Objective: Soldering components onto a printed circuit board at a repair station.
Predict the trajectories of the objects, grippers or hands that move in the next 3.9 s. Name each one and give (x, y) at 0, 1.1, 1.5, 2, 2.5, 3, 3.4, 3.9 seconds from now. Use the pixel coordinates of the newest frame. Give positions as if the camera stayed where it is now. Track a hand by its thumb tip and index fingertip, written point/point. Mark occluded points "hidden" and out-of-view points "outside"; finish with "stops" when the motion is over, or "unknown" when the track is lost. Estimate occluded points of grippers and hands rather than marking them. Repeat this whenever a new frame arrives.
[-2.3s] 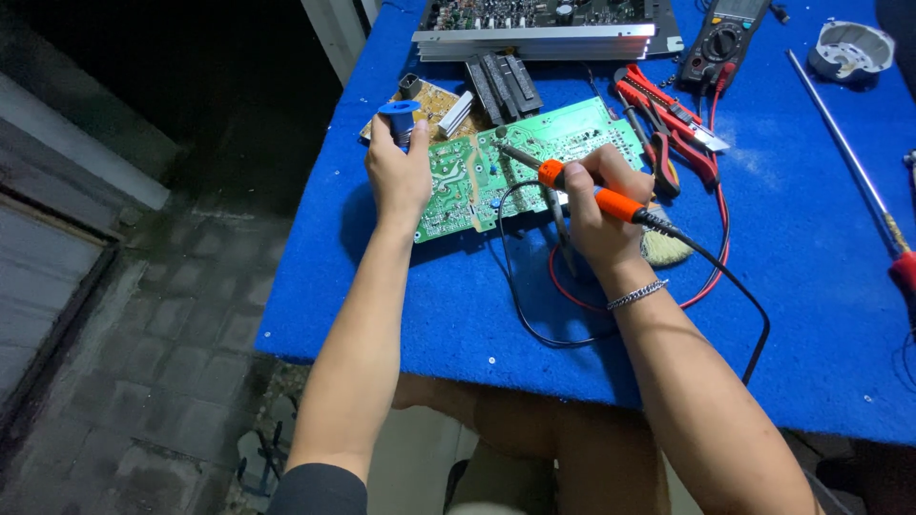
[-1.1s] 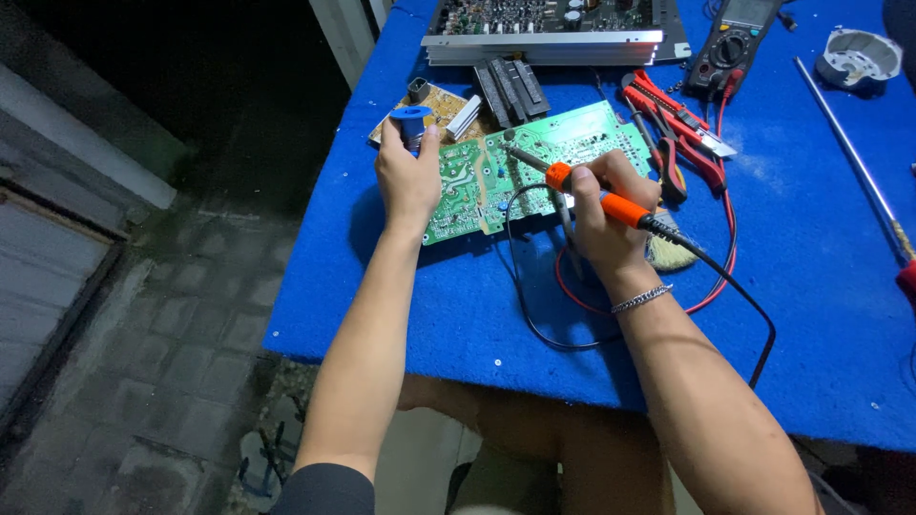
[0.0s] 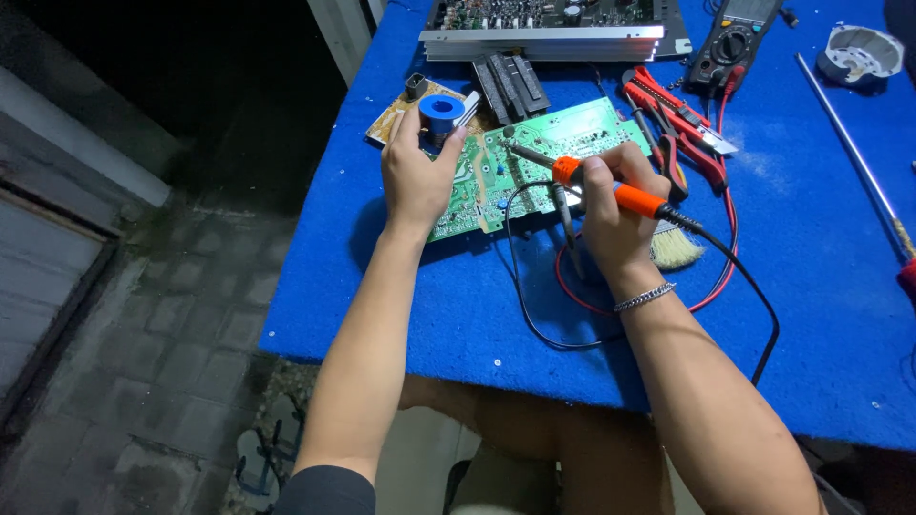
orange soldering iron: (598, 185) (609, 170) (626, 158) (623, 154) (623, 156) (625, 154) (625, 155) (635, 154)
blue solder wire spool: (439, 119) (453, 121) (469, 124) stops
left hand: (466, 130)/(443, 117) (477, 136)/(455, 116) (488, 142)/(469, 121) stops
right hand: (596, 155)/(589, 173) (618, 141)/(607, 162) (635, 128)/(619, 148) (630, 119)/(616, 143) (627, 123)/(612, 145) (628, 121)/(614, 142) (632, 123)/(617, 143) (642, 121)/(627, 140)

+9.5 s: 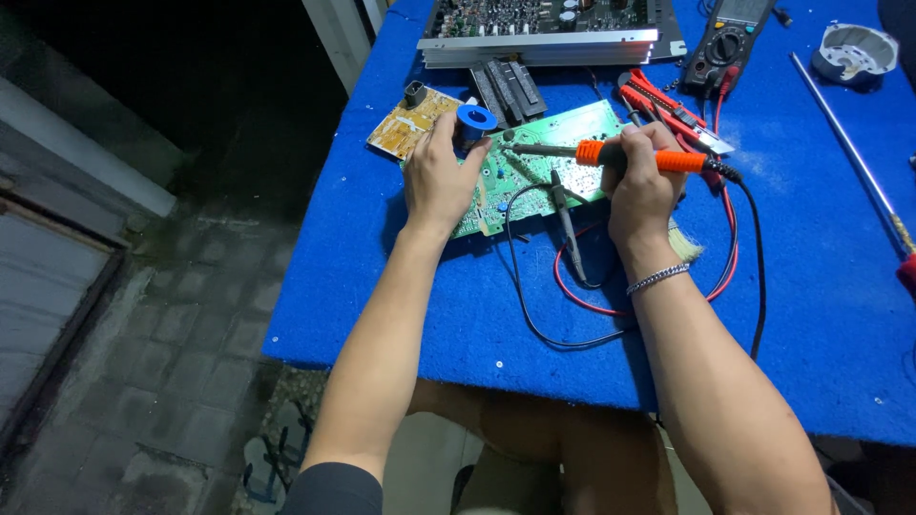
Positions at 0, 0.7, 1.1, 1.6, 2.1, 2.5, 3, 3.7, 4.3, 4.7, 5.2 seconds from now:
orange soldering iron: (623, 157) (627, 157) (625, 156) (624, 156) (623, 158) (625, 158) (652, 149) (630, 137) (633, 136) (609, 135) (600, 138)
blue solder wire spool: (474, 126) (471, 125) (473, 127) (474, 127) (473, 127) (473, 128) (456, 117) (463, 154) (525, 171) stops
left hand: (488, 144)/(467, 123) (489, 141)/(467, 121) (490, 143)/(466, 123) (489, 144)/(466, 125) (489, 145)/(466, 125) (488, 142)/(465, 123) (475, 128)/(449, 106) (485, 160)/(468, 124) (500, 126)/(500, 121) (504, 126)/(503, 125) (504, 131)/(503, 140)
right hand: (627, 124)/(613, 144) (633, 126)/(618, 144) (629, 125)/(615, 144) (630, 126)/(617, 146) (628, 124)/(613, 146) (632, 127)/(618, 147) (667, 115)/(641, 135) (626, 113)/(623, 112) (602, 123)/(611, 97) (580, 126)/(591, 101) (570, 132)/(581, 107)

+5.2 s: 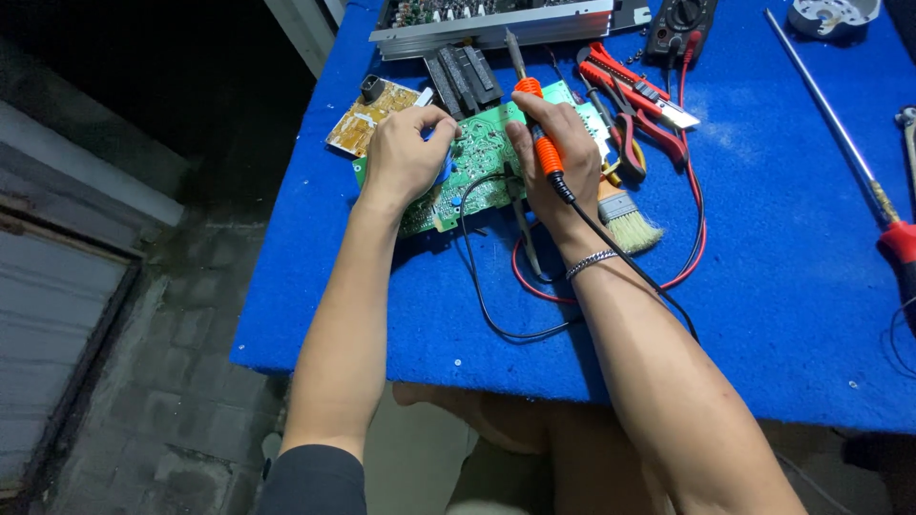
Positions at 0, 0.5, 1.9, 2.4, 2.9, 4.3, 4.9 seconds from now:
orange soldering iron: (538, 127) (540, 129) (555, 125) (554, 127) (556, 128) (576, 133) (571, 133)
left hand: (447, 126)/(451, 135) (448, 141)/(451, 126) (442, 130)/(446, 133) (441, 131)/(451, 127) (444, 133)/(450, 132) (416, 138)/(418, 135) (422, 141)/(424, 133)
right hand: (506, 123)/(516, 96) (509, 124)/(518, 97) (533, 115)/(530, 94) (532, 117)/(532, 95) (531, 118)/(531, 97) (589, 103)/(563, 116) (581, 106)/(559, 120)

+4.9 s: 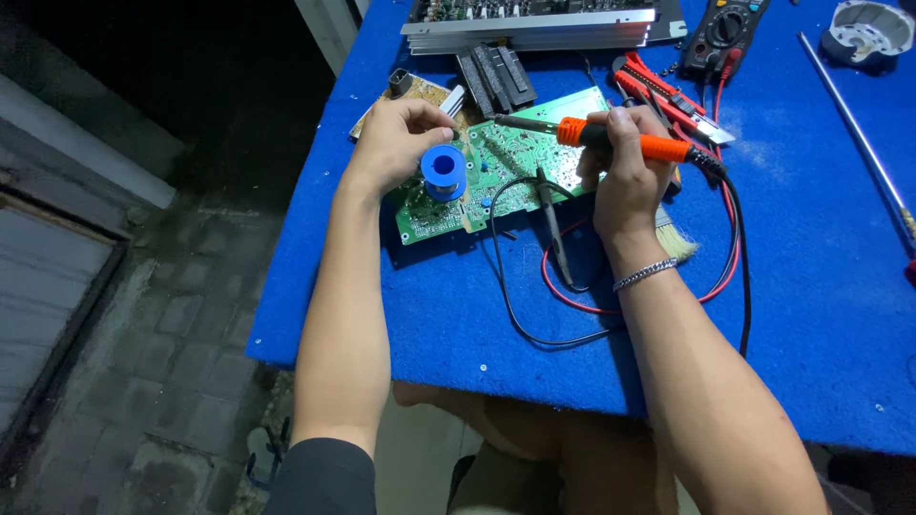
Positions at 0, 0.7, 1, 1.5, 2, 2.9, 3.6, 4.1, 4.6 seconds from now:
orange soldering iron: (605, 137) (617, 132) (616, 132) (605, 139) (598, 149) (574, 158) (552, 196) (534, 201) (531, 206)
left hand: (448, 136)/(450, 128) (475, 108)/(482, 104) (451, 104)/(455, 100) (419, 141)/(428, 133) (419, 162)/(417, 157) (390, 173)/(387, 165) (395, 200)/(394, 199) stops
right hand: (619, 110)/(594, 123) (634, 106)/(604, 113) (630, 108)/(605, 115) (618, 110)/(596, 116) (616, 119)/(591, 127) (583, 137)/(563, 141) (558, 174)/(537, 175) (532, 181)/(516, 183) (527, 185)/(512, 189)

